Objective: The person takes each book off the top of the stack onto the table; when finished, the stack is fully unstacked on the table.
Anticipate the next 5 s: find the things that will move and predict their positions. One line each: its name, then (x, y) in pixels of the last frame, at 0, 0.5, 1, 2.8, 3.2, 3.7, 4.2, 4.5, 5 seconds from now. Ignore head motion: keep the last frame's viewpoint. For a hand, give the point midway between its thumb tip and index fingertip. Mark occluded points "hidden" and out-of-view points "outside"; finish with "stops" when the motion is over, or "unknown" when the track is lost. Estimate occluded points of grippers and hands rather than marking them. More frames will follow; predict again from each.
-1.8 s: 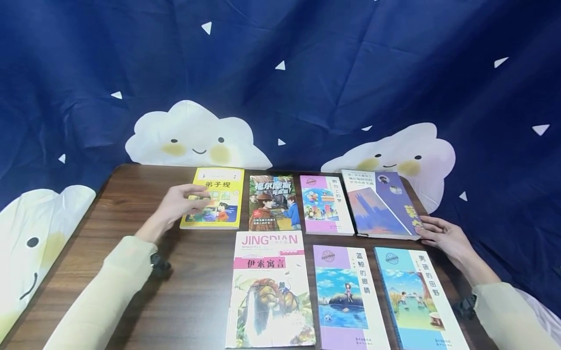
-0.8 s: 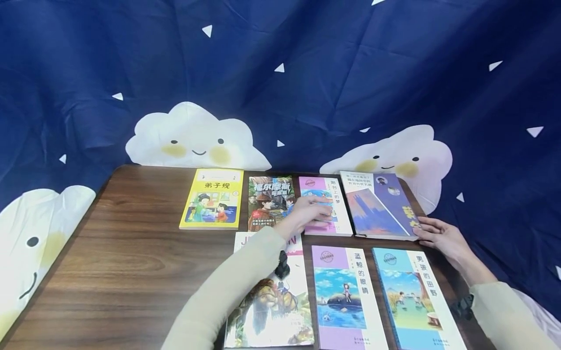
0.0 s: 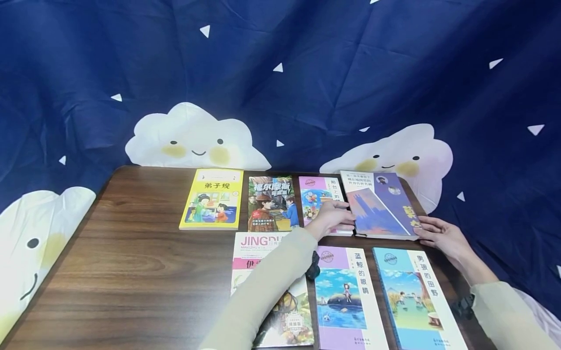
purple Monet art book: (379, 204) (378, 202) (354, 201) (131, 202) (132, 203) (146, 202) stops
left hand: (361, 211) (360, 210) (334, 202) (88, 210) (96, 211) (106, 205) (170, 183) (238, 182) (322, 203)

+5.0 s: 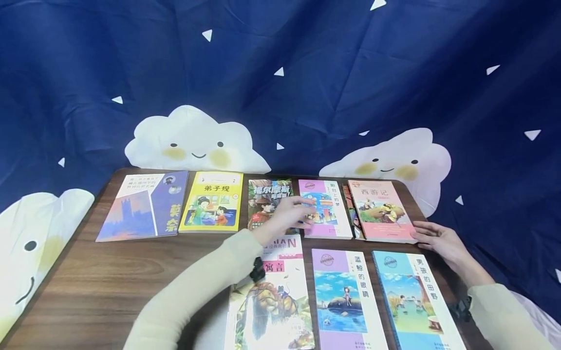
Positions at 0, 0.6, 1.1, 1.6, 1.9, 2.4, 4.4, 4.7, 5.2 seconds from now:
pink Journey to the West book: (381, 209) (381, 209) (381, 209) (383, 209) (380, 207) (336, 194) (193, 285) stops
left hand: (322, 206) (359, 215) (369, 220) (374, 220) (366, 213) (319, 199) unknown

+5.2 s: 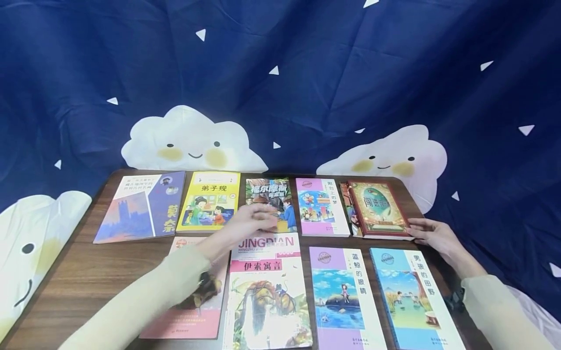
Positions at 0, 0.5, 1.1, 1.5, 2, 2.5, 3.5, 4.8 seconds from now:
dark red hardcover book with green oval: (380, 208) (380, 208) (380, 208) (380, 208) (380, 207) (379, 208) (380, 207) (368, 205)
left hand: (283, 216) (341, 209) (366, 212) (367, 214) (371, 213) (375, 210) (372, 210) (361, 208)

